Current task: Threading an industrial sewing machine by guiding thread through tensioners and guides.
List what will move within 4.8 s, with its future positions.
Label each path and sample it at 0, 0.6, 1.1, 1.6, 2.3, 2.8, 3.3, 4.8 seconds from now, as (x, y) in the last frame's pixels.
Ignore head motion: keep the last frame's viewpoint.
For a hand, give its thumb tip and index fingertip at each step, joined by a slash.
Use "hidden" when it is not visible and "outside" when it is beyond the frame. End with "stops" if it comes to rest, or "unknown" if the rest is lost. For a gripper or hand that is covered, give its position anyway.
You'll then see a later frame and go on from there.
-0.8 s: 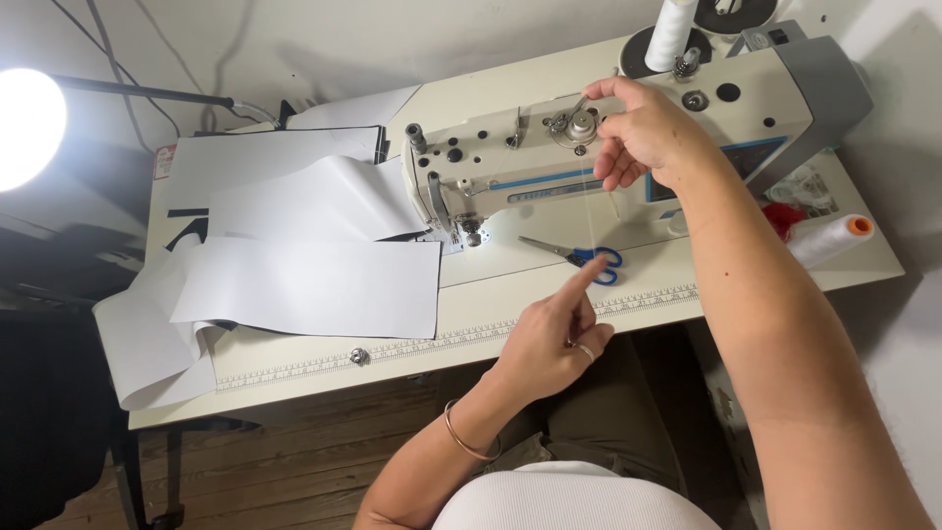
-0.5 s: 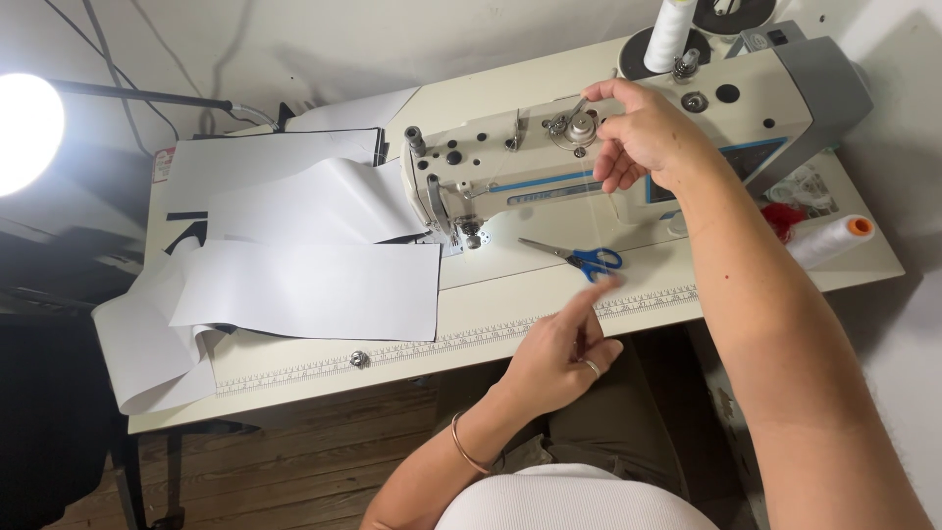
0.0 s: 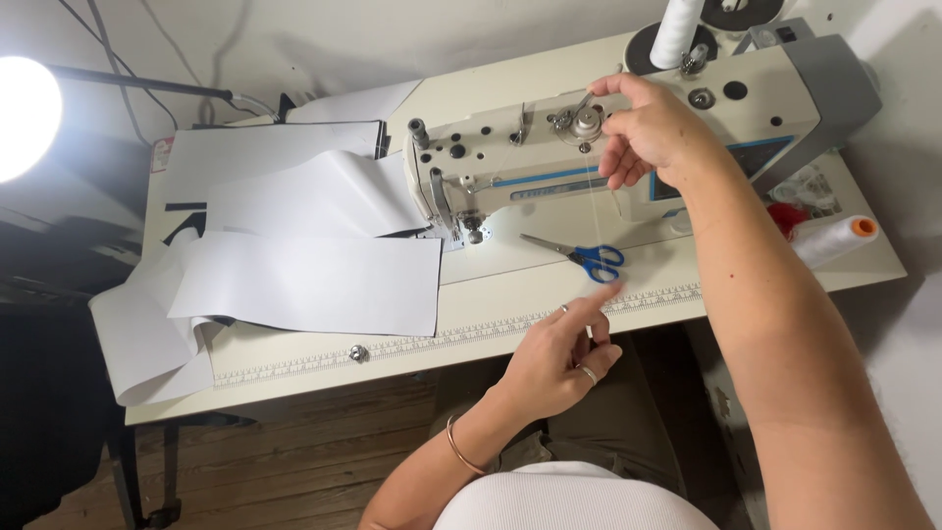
white thread strand: (596, 216) (600, 217) (596, 218) (596, 218) (602, 224) (602, 222) (603, 223) (609, 244)
left hand: (609, 351)/(622, 293) (616, 364)/(631, 307) (606, 369)/(626, 319) (607, 370)/(630, 320) (607, 380)/(638, 331) (608, 383)/(636, 327) (612, 383)/(637, 330) (624, 409)/(653, 365)
right hand: (615, 131)/(589, 98) (615, 132)/(588, 97) (615, 132)/(588, 97) (616, 133)/(588, 96) (617, 132)/(588, 96) (617, 131)/(589, 96) (614, 131)/(589, 96) (568, 134)/(584, 116)

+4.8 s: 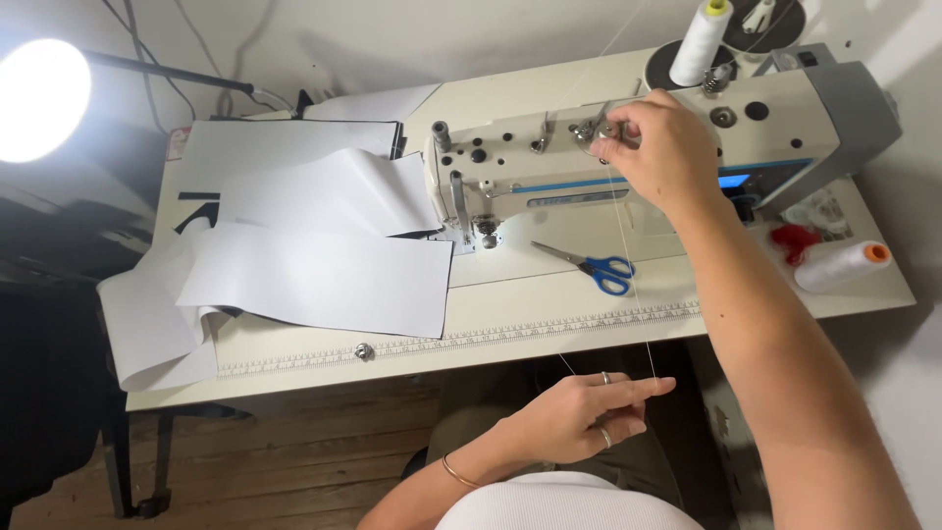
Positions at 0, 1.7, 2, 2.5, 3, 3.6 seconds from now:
small metal bobbin: (621, 132) hidden (741, 300) (514, 339) (443, 347) hidden
shiny metal bobbin case: (364, 352) (364, 352) (364, 352) (396, 350) (438, 348) (428, 331)
left hand: (637, 423)/(669, 381) (559, 366)/(555, 354) (446, 435)/(453, 430) (360, 292)/(352, 287) (435, 349)/(433, 330) (437, 334)/(435, 316)
right hand: (592, 147)/(609, 130) (888, 316)/(892, 315) (738, 313)/(740, 296) (519, 346)/(511, 322) (448, 347)/(435, 325) (425, 342)/(424, 298)

